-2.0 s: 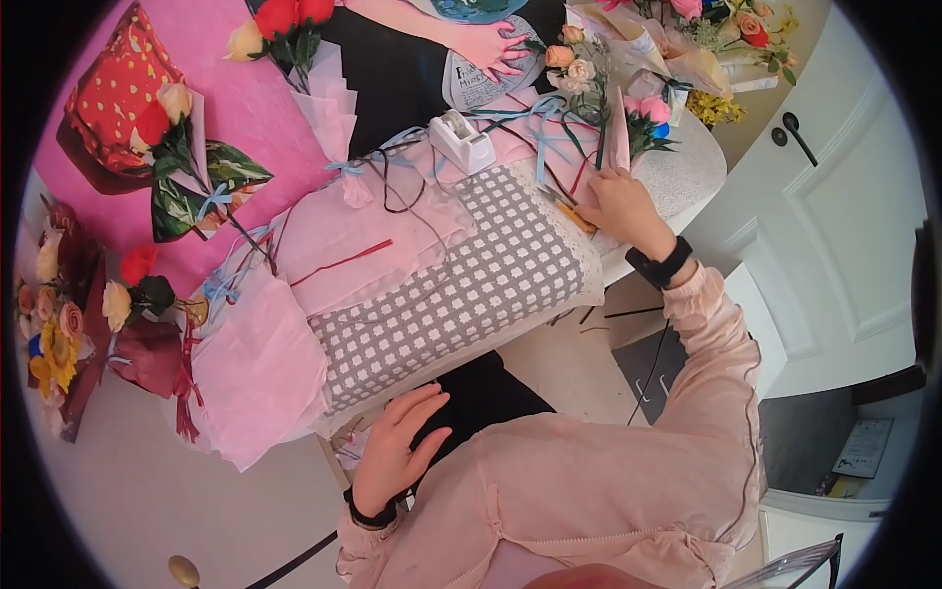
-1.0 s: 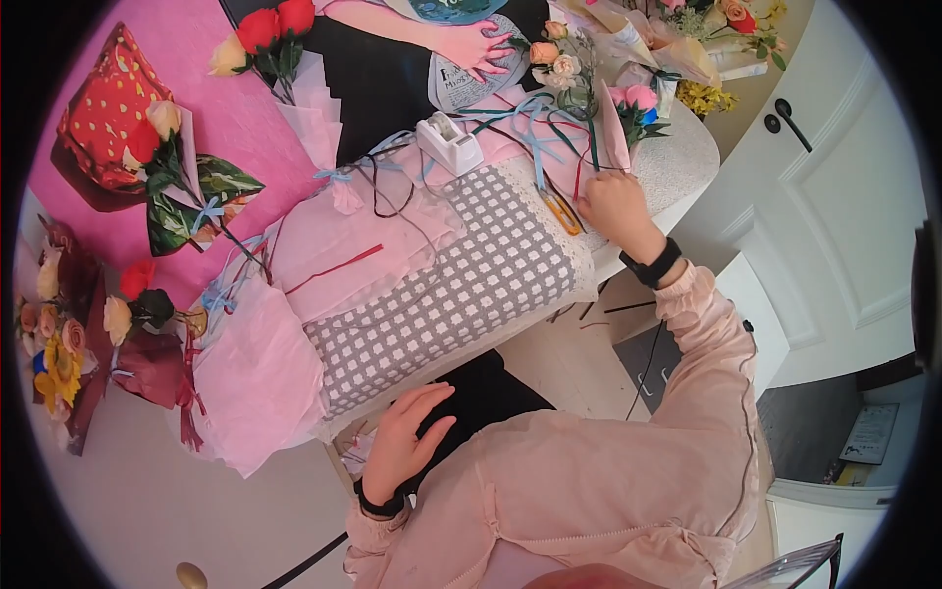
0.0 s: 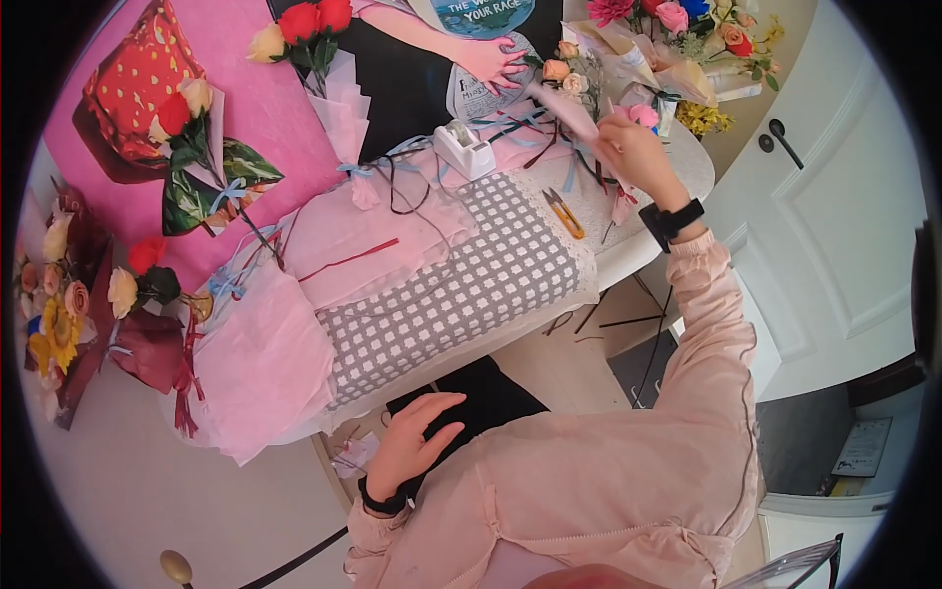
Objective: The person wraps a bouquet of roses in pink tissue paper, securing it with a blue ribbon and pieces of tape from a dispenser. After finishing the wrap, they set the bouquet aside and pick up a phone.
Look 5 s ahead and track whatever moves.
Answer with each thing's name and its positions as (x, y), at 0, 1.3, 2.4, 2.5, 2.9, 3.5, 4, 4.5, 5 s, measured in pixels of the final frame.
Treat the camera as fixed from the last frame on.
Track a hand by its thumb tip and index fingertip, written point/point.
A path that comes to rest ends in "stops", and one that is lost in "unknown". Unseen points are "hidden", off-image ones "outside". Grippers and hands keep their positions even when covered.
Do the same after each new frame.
white tape dispenser: (464, 150) (464, 150) (464, 150) (464, 150) (442, 159) (456, 150) (508, 118) (531, 115) (533, 121)
small pink paper sheet: (571, 115) (517, 110) (514, 86) (516, 86) (544, 154) stops
pink tissue paper sheet: (511, 144) (511, 144) (511, 144) (511, 144) (511, 144) (511, 144) (511, 144) (511, 144) (462, 149)
light blue ribbon: (523, 130) (523, 130) (523, 130) (523, 130) (523, 130) (523, 130) (523, 130) (435, 145) (463, 133)
left hand: (461, 428)/(463, 398) (448, 435)/(448, 407) (452, 439)/(453, 408) (455, 440)/(456, 410) (460, 440)/(461, 409) (456, 449)/(457, 416) (492, 279)/(479, 265) (457, 157)/(454, 169) (465, 154)/(461, 153)
right hand: (599, 144)/(604, 142) (513, 159)/(509, 150) (510, 134)/(507, 130) (514, 131)/(511, 128) (467, 166)/(455, 130) (455, 159)/(464, 122) (527, 105)/(522, 112) (566, 104)/(555, 110) (566, 111)/(556, 115)

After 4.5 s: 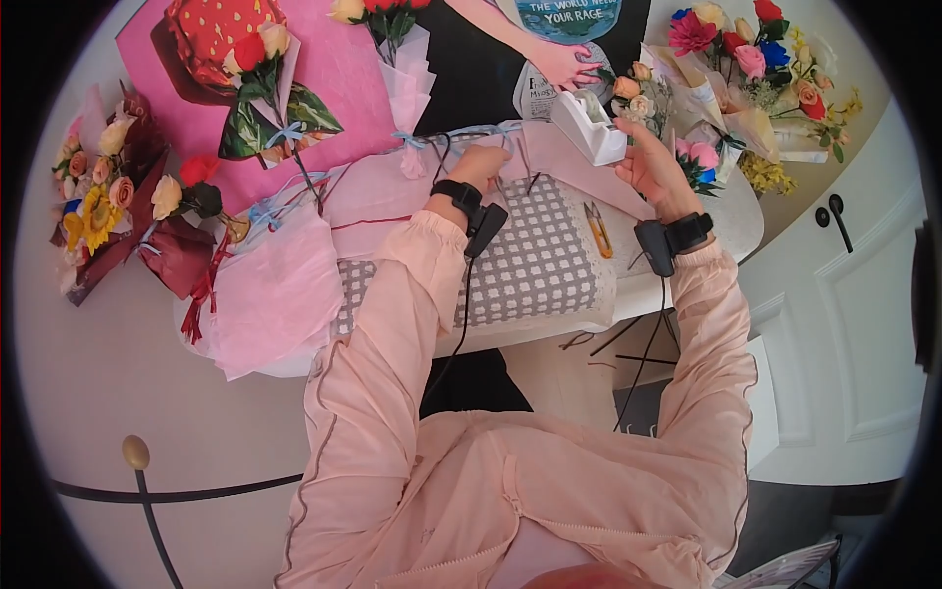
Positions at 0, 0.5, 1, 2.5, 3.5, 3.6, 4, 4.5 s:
white tape dispenser: (589, 127) (590, 133) (535, 139) (562, 111) (588, 111) (586, 108) (570, 116) (593, 112)
pink tissue paper sheet: (511, 152) (516, 144) (491, 148) (516, 132) (511, 154) (513, 152) (536, 235) (530, 229)
left hand: (510, 151)/(504, 161) (518, 150)/(516, 148) (553, 173)/(533, 148) (541, 158)/(533, 149) (450, 78)/(457, 65) (442, 95)/(449, 78) (473, 290)/(481, 281) (468, 261)/(470, 254)
right hand: (622, 122)/(611, 127) (621, 129)/(612, 132) (551, 127)/(542, 131) (587, 104)/(576, 110) (607, 107)/(596, 109) (605, 108)/(594, 110) (596, 109)/(587, 113) (622, 105)/(610, 109)

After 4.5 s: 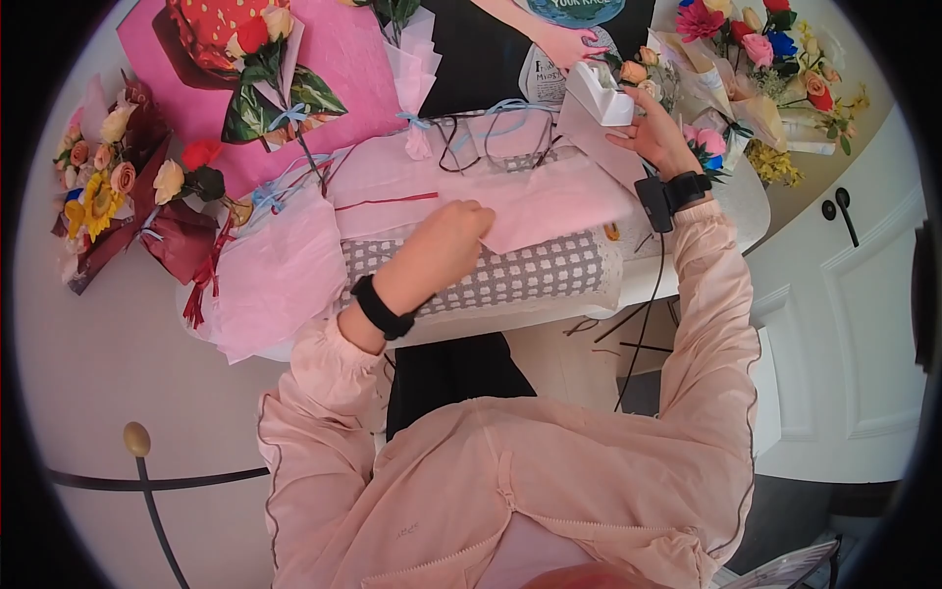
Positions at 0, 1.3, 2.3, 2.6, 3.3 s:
white tape dispenser: (601, 94) (585, 188) (566, 153) (593, 146) (595, 131)
pink tissue paper sheet: (537, 203) (516, 180) (516, 180) (516, 180) (488, 158)
left hand: (473, 240)/(476, 232) (517, 133)/(516, 134) (525, 108)/(525, 109) (523, 104)/(522, 103) (555, 201)/(554, 193)
right hand: (629, 88)/(617, 92) (630, 193)/(607, 188) (597, 156)/(581, 158) (619, 148)/(606, 148) (617, 134)/(605, 136)

